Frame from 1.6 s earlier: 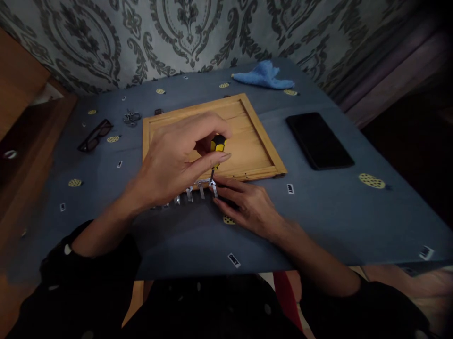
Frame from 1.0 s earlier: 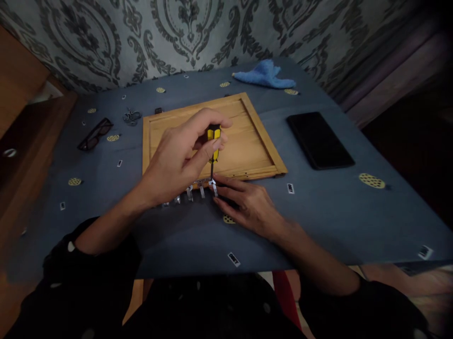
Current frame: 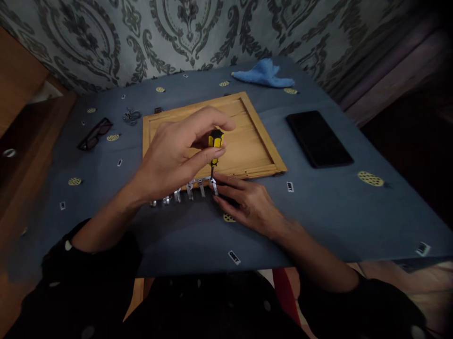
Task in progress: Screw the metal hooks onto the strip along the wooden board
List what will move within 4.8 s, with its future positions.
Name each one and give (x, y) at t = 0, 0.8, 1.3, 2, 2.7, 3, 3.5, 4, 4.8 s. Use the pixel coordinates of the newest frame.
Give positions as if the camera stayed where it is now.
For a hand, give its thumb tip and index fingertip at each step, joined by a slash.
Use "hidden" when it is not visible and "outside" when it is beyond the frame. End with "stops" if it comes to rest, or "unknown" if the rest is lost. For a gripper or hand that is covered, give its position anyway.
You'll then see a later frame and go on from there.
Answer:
yellow and black screwdriver: (215, 149) (215, 149) (223, 149) (216, 149) (220, 141) (226, 143) (215, 170) (200, 134) (206, 137)
left hand: (225, 150)/(234, 133) (226, 150)/(230, 131) (233, 155)/(240, 141) (227, 148)/(233, 138) (284, 123)/(252, 137) (289, 126)/(263, 148) (263, 108)/(245, 140) (238, 95)/(228, 129) (256, 104)/(235, 138)

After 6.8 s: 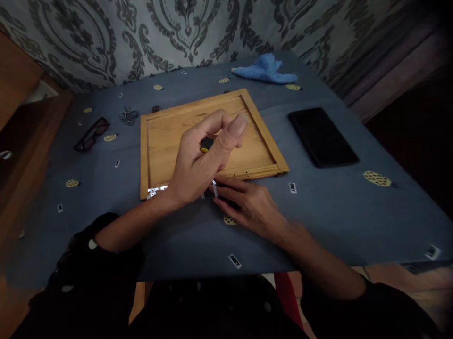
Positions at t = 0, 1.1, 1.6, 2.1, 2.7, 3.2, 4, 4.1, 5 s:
yellow and black screwdriver: (206, 145) (205, 143) (204, 141) (202, 141) (181, 126) (162, 118) (193, 135) (195, 136) (136, 107)
left hand: (256, 124)/(235, 153) (258, 113)/(235, 156) (254, 114)/(233, 158) (242, 110)/(227, 156) (231, 77)/(215, 139) (215, 66)/(206, 131) (233, 111)/(222, 148) (234, 110)/(224, 150) unknown
right hand: (217, 197)/(209, 193) (217, 198)/(209, 191) (219, 199)/(212, 196) (219, 200)/(213, 199) (220, 199)/(212, 197) (227, 193)/(225, 199) (224, 194)/(220, 195) (220, 198)/(217, 195) (220, 199)/(215, 196)

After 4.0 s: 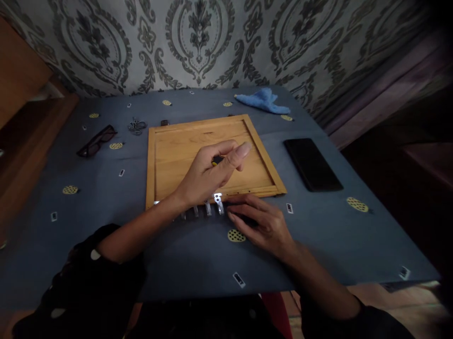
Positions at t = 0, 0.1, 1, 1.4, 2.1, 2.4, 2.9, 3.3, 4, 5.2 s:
yellow and black screwdriver: (217, 161) (218, 162) (181, 140) (226, 169) (190, 179) stops
left hand: (255, 147)/(238, 173) (257, 147)/(239, 175) (224, 79)/(213, 145) (232, 168)/(237, 166) (149, 130)/(144, 123) (132, 131)/(125, 126) (132, 137)/(127, 130) (133, 143)/(128, 136) (157, 138)/(155, 143) (136, 141)/(131, 135)

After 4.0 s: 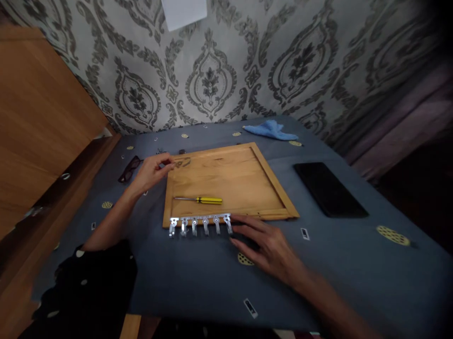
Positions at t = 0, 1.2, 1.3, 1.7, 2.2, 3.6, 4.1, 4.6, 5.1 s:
yellow and black screwdriver: (201, 200) (201, 200) (201, 200) (201, 200) (208, 200) (199, 185) (198, 191) (200, 189) (211, 185)
small loose metal hook: (177, 163) hidden hidden hidden (165, 174) stops
left hand: (177, 164)/(174, 168) (160, 166)/(156, 161) (158, 168)/(155, 164) (173, 169)/(173, 170) (207, 201)/(206, 200) (205, 186)/(192, 178) (197, 192)/(190, 188) (200, 192)/(193, 187) (218, 189)/(210, 185)
right hand: (234, 236)/(229, 231) (243, 227)/(232, 227) (242, 226)/(232, 227) (241, 227)/(231, 228) (239, 229)/(231, 230) (236, 239)/(231, 230) (235, 237)/(231, 230) stops

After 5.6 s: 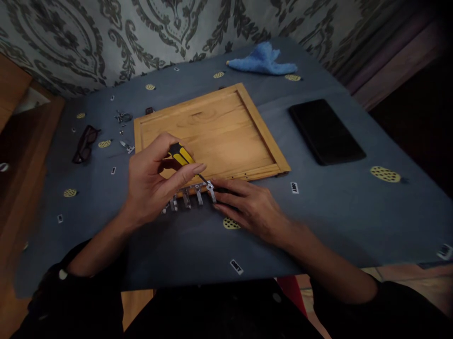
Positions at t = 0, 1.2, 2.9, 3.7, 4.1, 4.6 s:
yellow and black screwdriver: (186, 161) (192, 164) hidden (196, 155) (167, 149) (166, 153)
left hand: (205, 161)/(192, 162) (209, 167)/(203, 160) unknown

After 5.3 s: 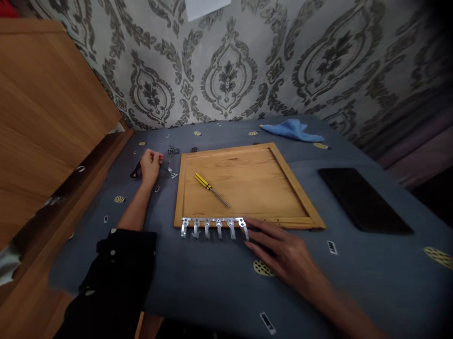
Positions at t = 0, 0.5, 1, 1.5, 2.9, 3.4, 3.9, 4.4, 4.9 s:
left hand: (163, 151)/(161, 149) (181, 151)/(177, 155) (215, 174)/(210, 171) (247, 215)/(246, 217) (246, 223)/(244, 228) (249, 224)/(244, 227) (252, 218)/(245, 220) (248, 237)/(250, 221) (248, 237)/(247, 224)

